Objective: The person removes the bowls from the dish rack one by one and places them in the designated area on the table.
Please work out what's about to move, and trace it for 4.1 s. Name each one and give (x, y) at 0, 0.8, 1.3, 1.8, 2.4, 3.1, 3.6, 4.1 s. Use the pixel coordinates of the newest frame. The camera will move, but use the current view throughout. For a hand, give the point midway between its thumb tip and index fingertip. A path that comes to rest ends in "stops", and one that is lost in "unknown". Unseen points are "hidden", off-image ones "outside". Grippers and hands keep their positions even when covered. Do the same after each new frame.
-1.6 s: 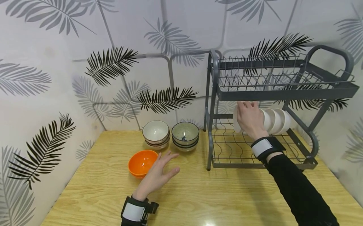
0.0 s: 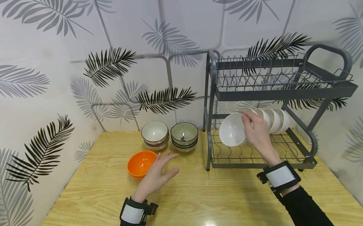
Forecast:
white bowl: (234, 130) (227, 149) (220, 158) (214, 165) (211, 167) (210, 170) (209, 171) (206, 172)
right hand: (238, 112) (230, 128) (223, 137) (217, 142) (214, 145) (212, 147) (211, 148) (208, 149)

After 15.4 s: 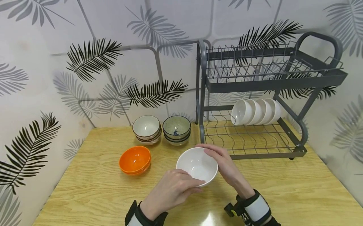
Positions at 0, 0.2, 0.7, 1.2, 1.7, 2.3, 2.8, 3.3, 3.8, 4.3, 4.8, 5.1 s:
white bowl: (197, 167) (195, 166) (178, 156) (177, 161) (176, 164) (173, 162) stops
left hand: (203, 183) (200, 182) (187, 171) (184, 171) (181, 174) (185, 167) stops
right hand: (200, 145) (200, 144) (201, 142) (203, 142) (203, 142) (225, 125) (230, 113) (230, 109) (232, 108) (226, 105) (223, 104) (227, 103)

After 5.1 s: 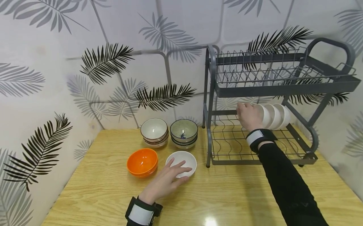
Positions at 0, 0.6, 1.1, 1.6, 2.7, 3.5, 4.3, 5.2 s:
white bowl: (247, 114) (245, 113) (242, 127) (231, 160) (210, 171) (204, 169) (191, 161) (181, 160)
left hand: (191, 169) (191, 169) (192, 162) (198, 161) (212, 183) (207, 183) (195, 172) (190, 167)
right hand: (235, 107) (240, 95) (245, 111) (227, 138) (209, 149) (213, 143) (218, 139) unknown

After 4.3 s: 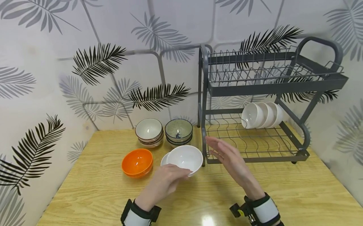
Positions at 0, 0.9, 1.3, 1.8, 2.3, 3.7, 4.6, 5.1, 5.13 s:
white bowl: (185, 161) (176, 160) (177, 161) (175, 162) stops

